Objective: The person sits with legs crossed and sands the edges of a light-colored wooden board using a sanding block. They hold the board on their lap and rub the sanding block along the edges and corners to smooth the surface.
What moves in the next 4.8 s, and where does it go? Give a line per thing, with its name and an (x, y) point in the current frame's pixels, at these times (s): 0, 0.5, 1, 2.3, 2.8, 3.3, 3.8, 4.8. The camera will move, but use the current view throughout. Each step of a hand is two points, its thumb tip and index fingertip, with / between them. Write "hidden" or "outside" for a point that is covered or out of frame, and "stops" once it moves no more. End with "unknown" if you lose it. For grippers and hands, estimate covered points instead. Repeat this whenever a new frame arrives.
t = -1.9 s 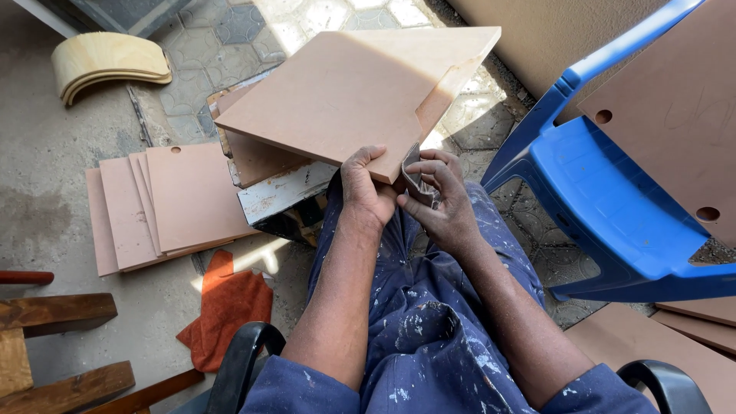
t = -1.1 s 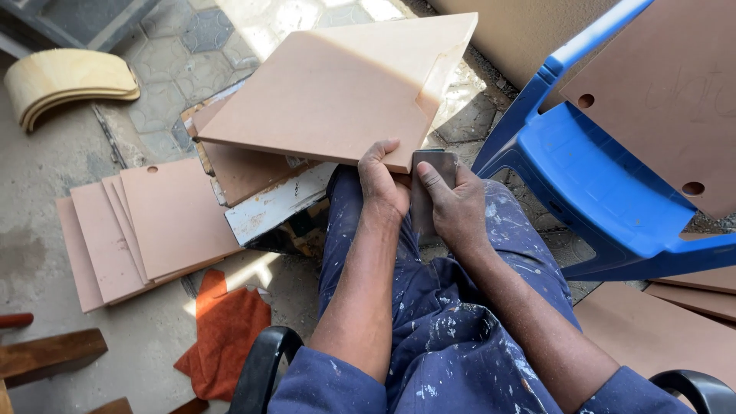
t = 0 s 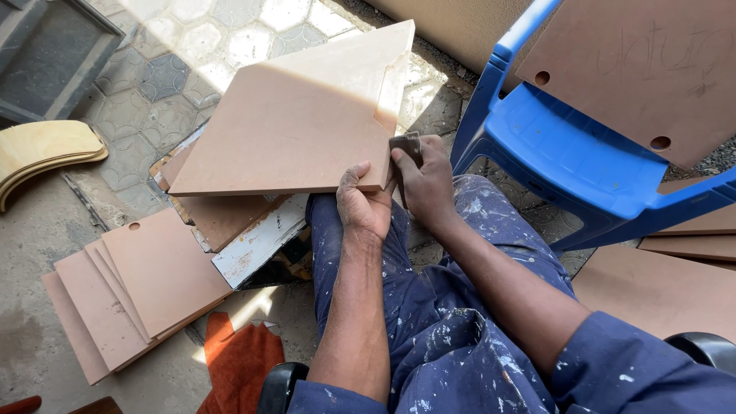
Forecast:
light brown wooden board with notched edge: (305, 120) (299, 123) (293, 127) (282, 134) (281, 133) (276, 135) stops
dark folded sandpaper: (404, 159) (399, 158) (396, 191) (391, 155) (382, 191) (381, 203) (383, 167) (387, 160)
left hand: (368, 159)/(366, 151) (364, 164)/(358, 158) (365, 168)/(359, 164) (356, 170)/(349, 166) (354, 173)/(348, 169) (354, 169)/(347, 165) (352, 170)/(348, 168) (347, 169)/(344, 162)
right hand: (394, 151)/(400, 150) (389, 158)/(393, 159) (390, 164)/(398, 180) (385, 138)/(396, 144) (370, 177)/(384, 180) (368, 193)/(375, 198) (375, 155)/(382, 159) (377, 137)/(386, 148)

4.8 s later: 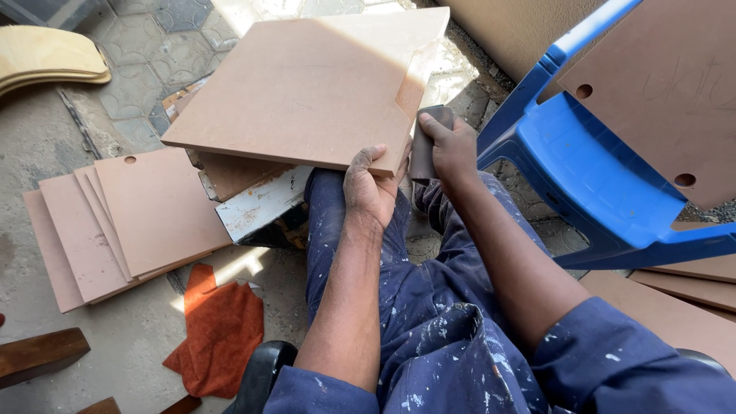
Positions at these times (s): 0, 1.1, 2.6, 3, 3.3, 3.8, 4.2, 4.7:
left hand: (386, 141)/(380, 134) (375, 145)/(370, 136) (375, 145)/(371, 133) (375, 149)/(370, 139) (376, 146)/(369, 137) (369, 145)/(366, 136) stops
right hand: (423, 114)/(428, 127) (421, 186)/(394, 155) (401, 205)/(385, 168) (406, 186)/(402, 138) (394, 215)/(380, 183) (406, 181)/(401, 132) (397, 213)/(380, 196) (402, 217)/(381, 187)

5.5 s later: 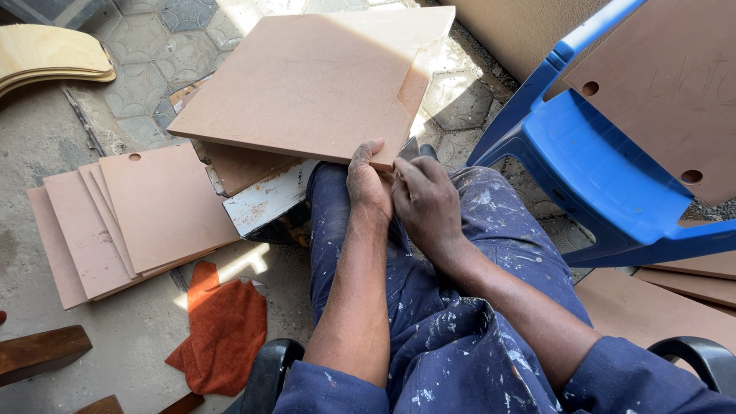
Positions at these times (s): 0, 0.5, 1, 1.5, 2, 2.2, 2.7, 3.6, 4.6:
light brown wooden board with notched edge: (317, 83) (313, 84) (311, 87) (312, 84) (315, 81) (312, 83) (315, 84) (315, 95) (307, 113)
dark folded sandpaper: (407, 155) (404, 153) (398, 169) (413, 190) (407, 194) (407, 194) (406, 172) (432, 165) (425, 173)
left hand: (382, 138)/(374, 137) (381, 139)/(376, 138) (382, 140)/(377, 136) (379, 135)/(373, 131) (377, 138)/(371, 133) (380, 135)/(372, 130) (375, 138)/(369, 131) (360, 155)/(351, 143) (356, 150)/(382, 133)
right hand: (401, 174)/(395, 163) (399, 170)/(394, 160) (400, 163)/(395, 154) (414, 196)/(405, 159) (405, 202)/(391, 158) (408, 206)/(391, 183) (417, 189)/(405, 130) (410, 101)/(415, 125) (398, 131)/(412, 138)

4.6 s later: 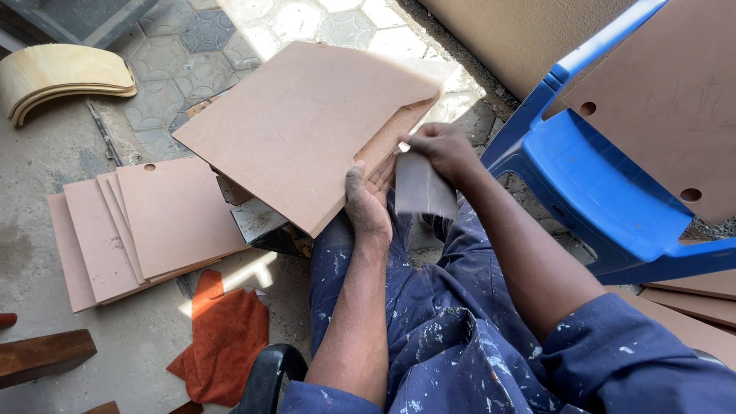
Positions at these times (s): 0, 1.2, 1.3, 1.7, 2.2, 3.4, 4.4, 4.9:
dark folded sandpaper: (423, 184) (394, 206) (397, 205) (404, 157) (421, 151) (393, 147) (407, 162) (412, 168)
left hand: (358, 159)/(383, 144) (375, 161)/(369, 154) (377, 162)/(374, 154) (372, 162)/(377, 154) (356, 165)/(373, 150) (353, 161)/(357, 150) (348, 166)/(366, 149) (350, 167)/(373, 153)
right hand: (399, 143)/(412, 150) (395, 214)/(376, 184) (408, 204)/(387, 170) (411, 199)/(376, 172) (431, 150)/(412, 115) (390, 181)/(364, 167) (426, 148)/(426, 123) (414, 143)/(409, 134)

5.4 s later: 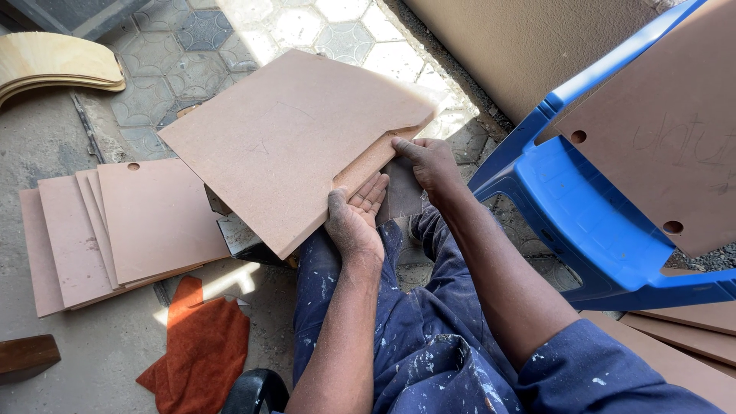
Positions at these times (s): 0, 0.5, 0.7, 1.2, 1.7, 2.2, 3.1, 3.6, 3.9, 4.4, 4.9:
light brown wooden board with notched edge: (298, 140) (294, 145) (291, 149) (286, 153) (284, 147) (293, 151) stops
dark folded sandpaper: (401, 190) (395, 211) (406, 217) (427, 201) (420, 220) (433, 204) (414, 188) (417, 185) (415, 183) (418, 181) (445, 165)
left hand: (344, 186)/(368, 174) (371, 163)/(386, 171) (364, 173)/(373, 189) (353, 178)/(356, 196) (352, 166)/(366, 194) (372, 184)/(374, 203) (373, 170)/(383, 164) (377, 170)/(384, 163) (373, 173)/(377, 166) (359, 168)/(370, 159) (365, 171)/(382, 162)
right hand: (394, 143)/(401, 156) (380, 167)/(387, 184) (398, 171)/(407, 182) (438, 135)/(434, 154) (414, 156)/(416, 181) (419, 187)/(436, 140) (395, 207)/(396, 184) (402, 204)/(402, 179) (404, 201)/(404, 175) (401, 201)/(421, 158) (429, 173)/(431, 162)

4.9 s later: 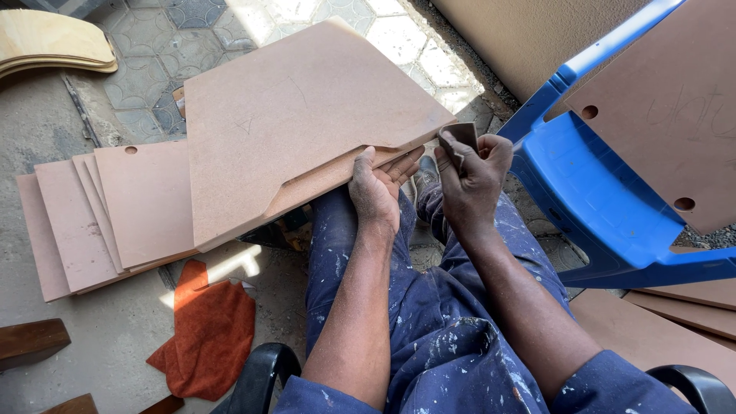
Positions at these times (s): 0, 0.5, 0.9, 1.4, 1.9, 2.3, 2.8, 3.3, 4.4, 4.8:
dark folded sandpaper: (458, 140) (424, 154) (447, 143) (424, 155) (427, 149) (431, 148) (424, 152) (431, 147) (438, 151) (426, 158)
right hand: (440, 148)/(443, 137) (407, 163)/(409, 150) (433, 152)/(433, 140) (407, 164)/(407, 151) (416, 163)/(411, 150) (419, 163)/(417, 151) (408, 165)/(406, 150) (419, 162)/(417, 149) (421, 161)/(422, 157) (421, 163)/(426, 140)

